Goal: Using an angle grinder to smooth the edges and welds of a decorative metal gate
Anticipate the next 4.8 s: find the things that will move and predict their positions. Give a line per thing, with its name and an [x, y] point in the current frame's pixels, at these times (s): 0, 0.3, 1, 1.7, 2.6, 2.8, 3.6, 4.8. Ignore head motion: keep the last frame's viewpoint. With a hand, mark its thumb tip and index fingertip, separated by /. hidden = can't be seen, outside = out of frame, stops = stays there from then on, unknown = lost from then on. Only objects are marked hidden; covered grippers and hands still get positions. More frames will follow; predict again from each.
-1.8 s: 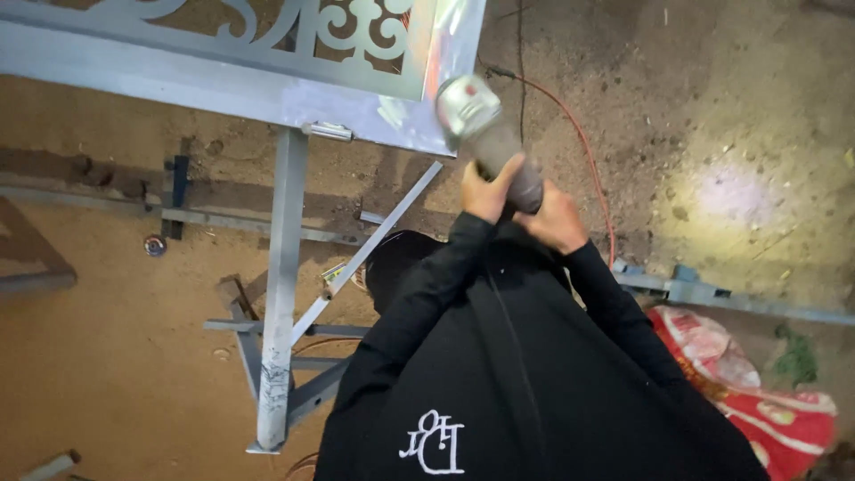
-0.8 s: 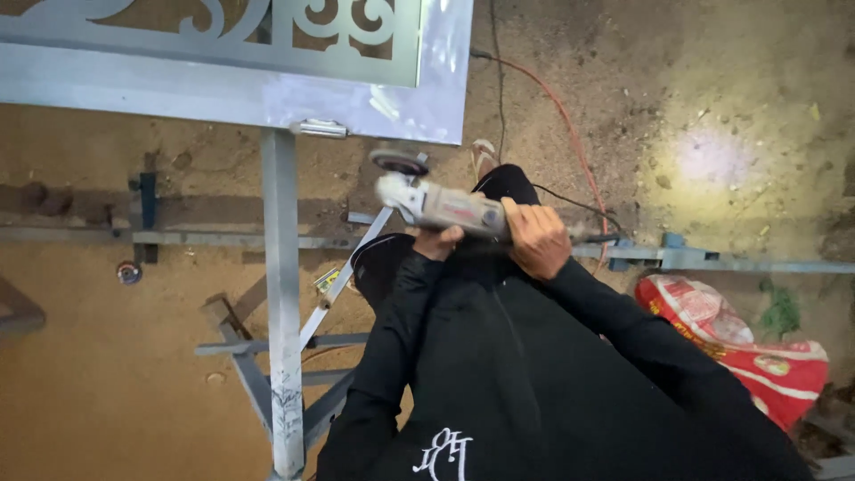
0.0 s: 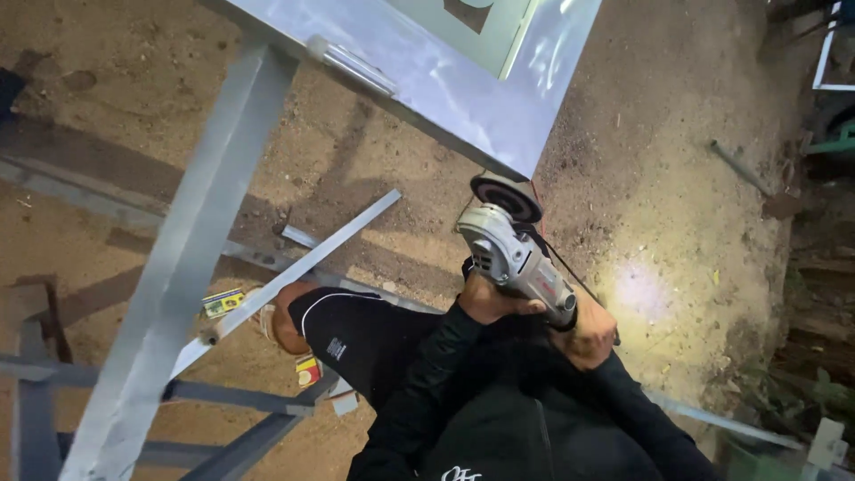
gray angle grinder: [518, 261] [483, 231] [467, 219] [394, 180] [410, 191] [413, 194] [467, 228] [507, 251]
left hand: [543, 309]/[521, 251] [519, 275]/[498, 221] [485, 273]/[474, 200] [404, 222]/[410, 206] [434, 231]/[426, 242] [440, 241]/[423, 194] [502, 260]/[482, 225] [592, 254]/[528, 252]
right hand: [545, 308]/[565, 286] [503, 280]/[532, 259] [492, 276]/[522, 251] [437, 246]/[459, 212] [445, 257]/[470, 222] [450, 262]/[478, 222] [507, 311]/[528, 275] [576, 359]/[567, 304]

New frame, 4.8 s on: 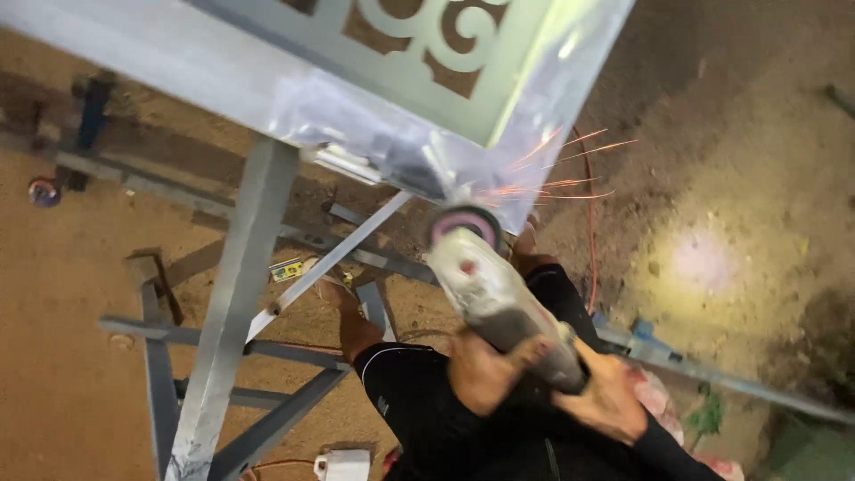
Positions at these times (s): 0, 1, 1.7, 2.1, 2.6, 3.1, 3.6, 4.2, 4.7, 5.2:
gray angle grinder: [497, 301] [591, 345] [574, 241] [494, 269] [510, 280] [535, 304] [525, 324] [478, 294] [463, 295] [482, 303]
left hand: [547, 340]/[507, 314] [672, 386]/[609, 346] [647, 275]/[605, 246] [563, 290]/[533, 280] [586, 292]/[552, 275] [629, 306]/[572, 281] [604, 322]/[569, 299] [556, 298]/[522, 284] [552, 296]/[522, 278] [556, 303]/[531, 288]
right hand: [556, 393]/[557, 340] [597, 440]/[611, 400] [559, 305]/[564, 303] [483, 352]/[480, 337] [499, 356]/[498, 345] [549, 372]/[552, 340] [538, 374]/[537, 337] [469, 368]/[465, 359] [457, 366]/[442, 371] [474, 399]/[467, 378]

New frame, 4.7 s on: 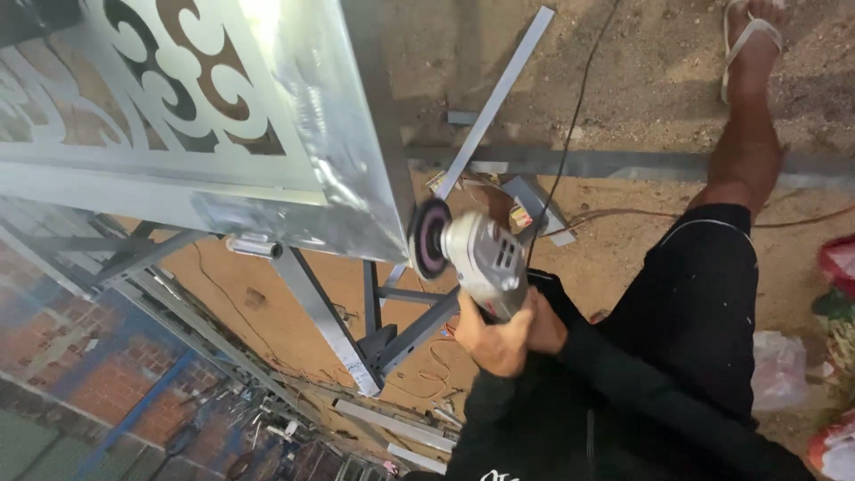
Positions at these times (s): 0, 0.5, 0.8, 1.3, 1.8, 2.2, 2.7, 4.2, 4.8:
gray angle grinder: [484, 262] [490, 278] [492, 261] [618, 420] [464, 416] [446, 416] [327, 275] [281, 239] [286, 265]
left hand: [533, 292]/[478, 281] [540, 299]/[490, 292] [541, 301]/[491, 295] outside/[572, 454] outside/[466, 467] outside/[436, 420] [341, 374]/[381, 280] [292, 311]/[346, 242] [274, 314]/[328, 248]
right hand: [521, 311]/[515, 310] [513, 356]/[515, 331] [516, 359]/[522, 338] [561, 471]/[592, 455] [590, 437]/[590, 446] [565, 443]/[540, 422] [441, 336]/[444, 265] [392, 296]/[391, 226] [370, 304]/[369, 242]

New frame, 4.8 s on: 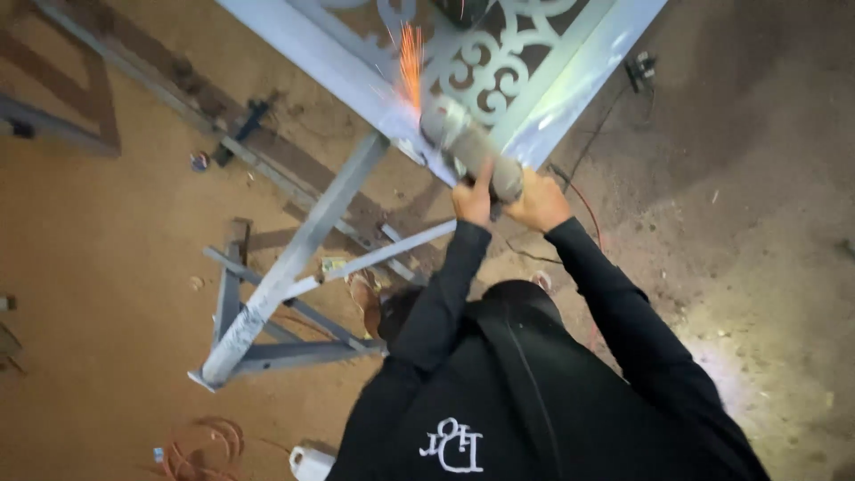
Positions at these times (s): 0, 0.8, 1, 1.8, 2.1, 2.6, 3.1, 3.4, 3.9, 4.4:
gray angle grinder: [468, 147] [459, 142] [457, 145] [549, 159] [560, 124] [563, 129] [507, 84] [480, 80] [481, 78] [465, 72]
left hand: [491, 150]/[476, 162] [482, 149]/[469, 166] [479, 147]/[467, 162] [578, 153]/[574, 152] [614, 103]/[587, 110] [603, 112]/[577, 120] [528, 57]/[533, 56] [474, 59]/[475, 55] [466, 64]/[472, 61] [448, 62]/[449, 59]
right hand: [493, 193]/[518, 168] [489, 194]/[516, 164] [484, 193]/[512, 166] [587, 221]/[598, 173] [629, 162]/[616, 126] [651, 137]/[618, 101] [608, 50]/[559, 24] [568, 32]/[530, 18] [570, 24]/[534, 11] [558, 22]/[516, 0]

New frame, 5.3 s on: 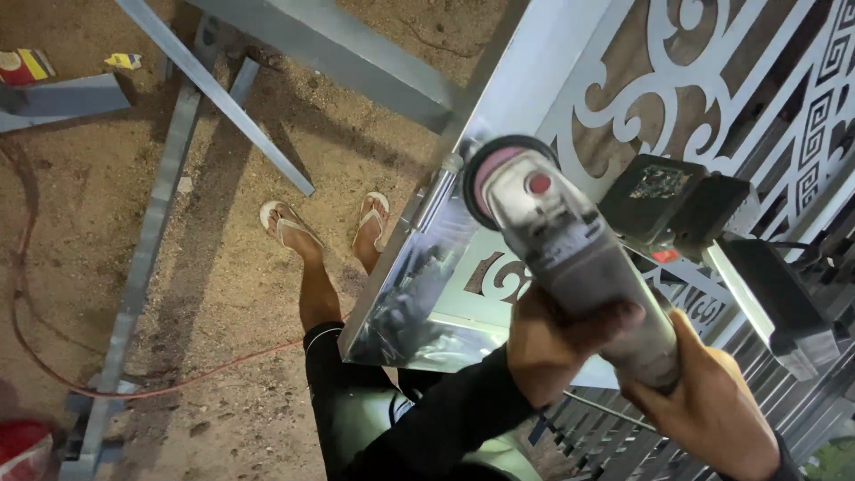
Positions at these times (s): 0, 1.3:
gray angle grinder: [572, 257] [558, 301]
left hand: [633, 312]/[623, 276] [607, 352]/[604, 308]
right hand: [617, 380]/[654, 342] [620, 419]/[634, 340]

